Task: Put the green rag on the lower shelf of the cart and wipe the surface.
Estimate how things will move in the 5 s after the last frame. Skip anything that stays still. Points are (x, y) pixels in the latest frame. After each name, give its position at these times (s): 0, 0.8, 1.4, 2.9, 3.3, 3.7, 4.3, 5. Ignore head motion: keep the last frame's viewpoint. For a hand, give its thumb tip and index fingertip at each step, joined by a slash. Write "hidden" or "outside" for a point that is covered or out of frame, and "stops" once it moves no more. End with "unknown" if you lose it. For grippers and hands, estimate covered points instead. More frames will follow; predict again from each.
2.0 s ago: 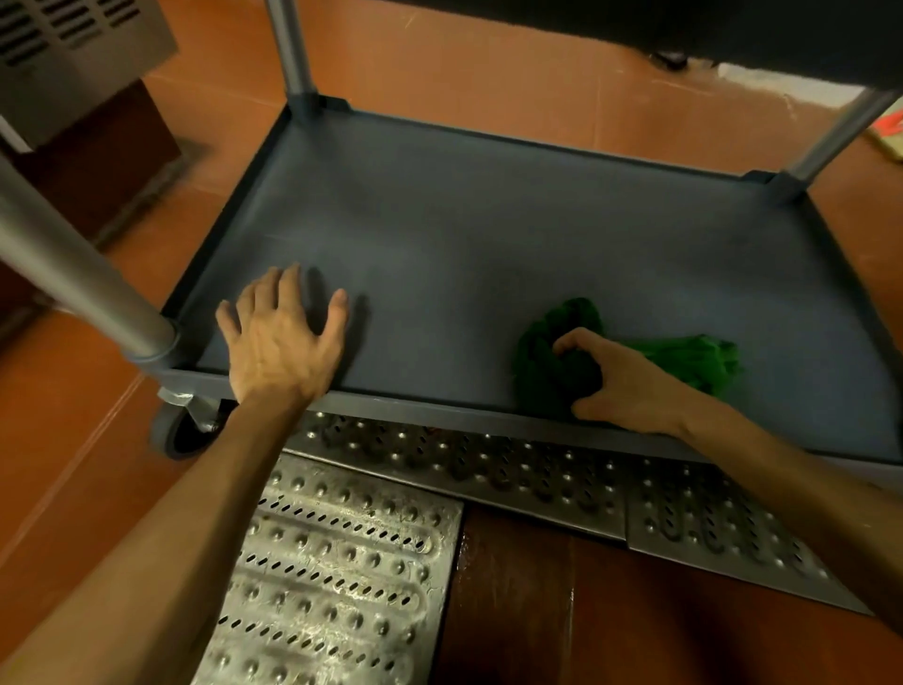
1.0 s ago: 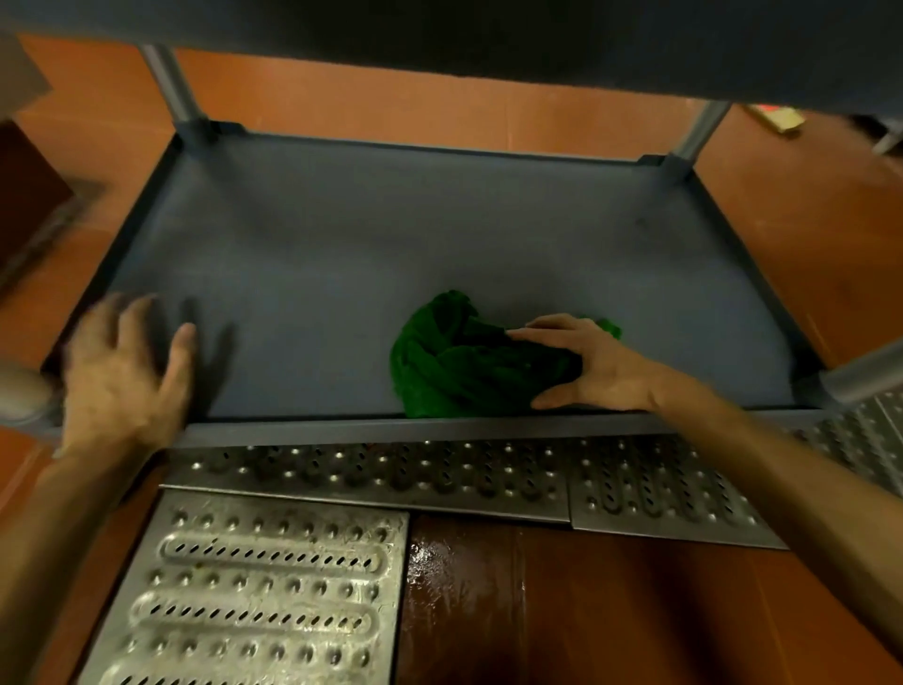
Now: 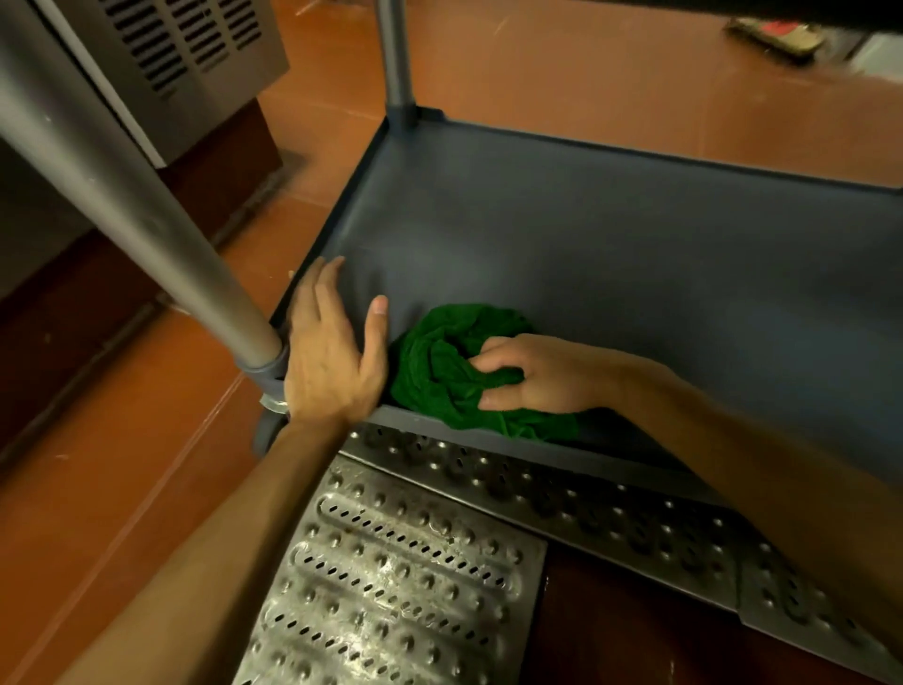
green rag: (468, 367) (366, 280) (350, 285) (525, 413) (644, 448) (780, 471) outside (889, 480)
left hand: (377, 294)/(338, 260) (396, 295)/(324, 245) (374, 290)/(317, 253) (482, 328)/(458, 314) (671, 373)/(637, 343) (734, 451)/(693, 398) (720, 442)/(678, 396) (728, 438)/(674, 384)
right hand: (476, 401)/(470, 397) (381, 278)/(375, 248) (370, 274)/(322, 248) (530, 450)/(553, 441) (671, 481)/(683, 469) (829, 512)/(814, 454) outside outside

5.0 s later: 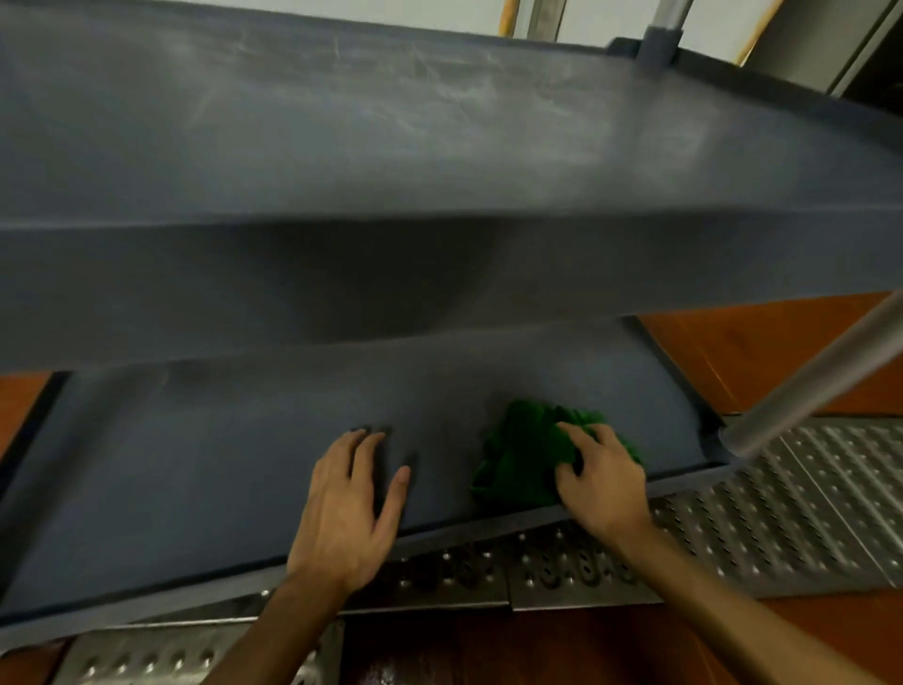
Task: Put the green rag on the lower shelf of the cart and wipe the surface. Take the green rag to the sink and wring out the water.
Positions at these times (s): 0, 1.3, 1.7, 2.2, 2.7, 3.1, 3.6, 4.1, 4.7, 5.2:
green rag: (539, 455) (344, 482) (158, 524) (85, 467) (84, 489) (111, 503) outside hidden hidden hidden
left hand: (401, 470)/(379, 438) (126, 484)/(105, 464) (98, 485)/(55, 451) (87, 465)/(16, 454) (61, 470)/(32, 460) (10, 476)/(43, 459) outside unknown
right hand: (561, 463)/(561, 425) (353, 517)/(367, 432) (183, 537)/(149, 466) (107, 442)/(82, 413) (112, 508)/(93, 473) (94, 528)/(114, 515) outside unknown

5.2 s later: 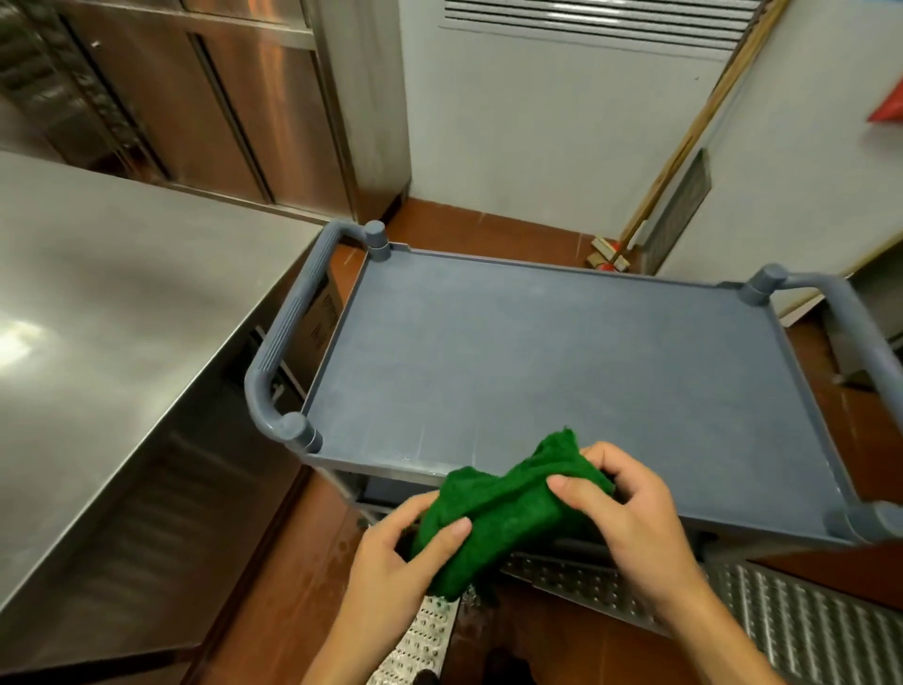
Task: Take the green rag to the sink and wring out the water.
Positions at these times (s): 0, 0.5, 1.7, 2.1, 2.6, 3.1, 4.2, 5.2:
green rag: (505, 511) (530, 521) (476, 591) outside outside hidden hidden hidden
left hand: (466, 530)/(467, 500) (493, 561)/(471, 578) (424, 552)/(461, 572) outside outside unknown
right hand: (550, 486)/(576, 499) (586, 468)/(620, 458) (514, 525)/(519, 528) (372, 630)/(366, 641) outside unknown

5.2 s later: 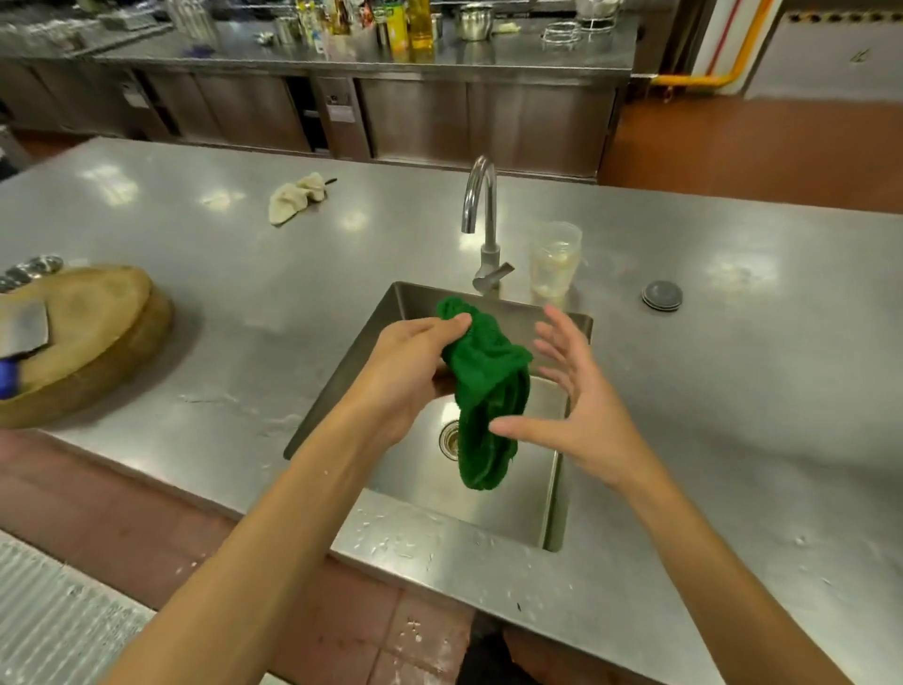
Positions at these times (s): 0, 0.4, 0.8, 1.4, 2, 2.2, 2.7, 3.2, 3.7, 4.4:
green rag: (484, 388) (474, 329) (476, 303) (457, 303) (479, 332) (477, 337) (464, 312) (479, 297) (483, 309) (493, 312)
left hand: (465, 321)/(482, 336) (433, 286)/(436, 299) (513, 374)/(462, 278) (483, 319)/(486, 292) (484, 339)/(478, 340) (491, 348)/(483, 336) (461, 262)/(496, 291) (485, 292)/(487, 268) (486, 302)/(497, 275) (512, 295)/(498, 292)
right hand: (490, 426)/(538, 311) (494, 326)/(491, 316) (477, 299)/(474, 266) (508, 304)/(453, 241) (500, 336)/(504, 322) (501, 337)/(504, 316) (493, 324)/(497, 296) (475, 348)/(481, 340) (454, 359)/(458, 348) (497, 335)/(512, 318)

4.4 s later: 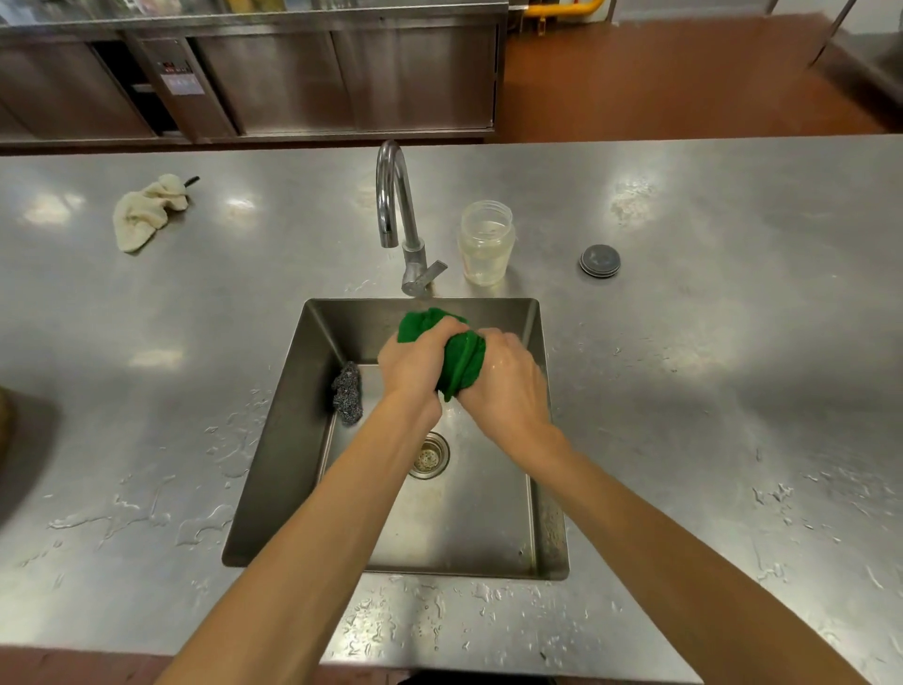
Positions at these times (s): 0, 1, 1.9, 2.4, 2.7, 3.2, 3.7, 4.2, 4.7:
green rag: (449, 350) (438, 352) (446, 341) (459, 361) (458, 377) (565, 408) (670, 500) (701, 502) (814, 343)
left hand: (470, 329)/(451, 325) (427, 330)/(429, 310) (431, 327)/(451, 298) (444, 341)/(467, 319) (445, 347)/(454, 323) (539, 361)/(539, 368) (637, 480)/(620, 498) (677, 505)/(680, 479) (766, 296)/(756, 297)
right hand: (460, 375)/(472, 350) (421, 402)/(433, 375) (440, 412)/(452, 399) (454, 436)/(445, 414) (448, 425)/(443, 396) (574, 403)/(589, 394) (693, 446)/(695, 454) (750, 442)/(723, 443) (881, 325)/outside

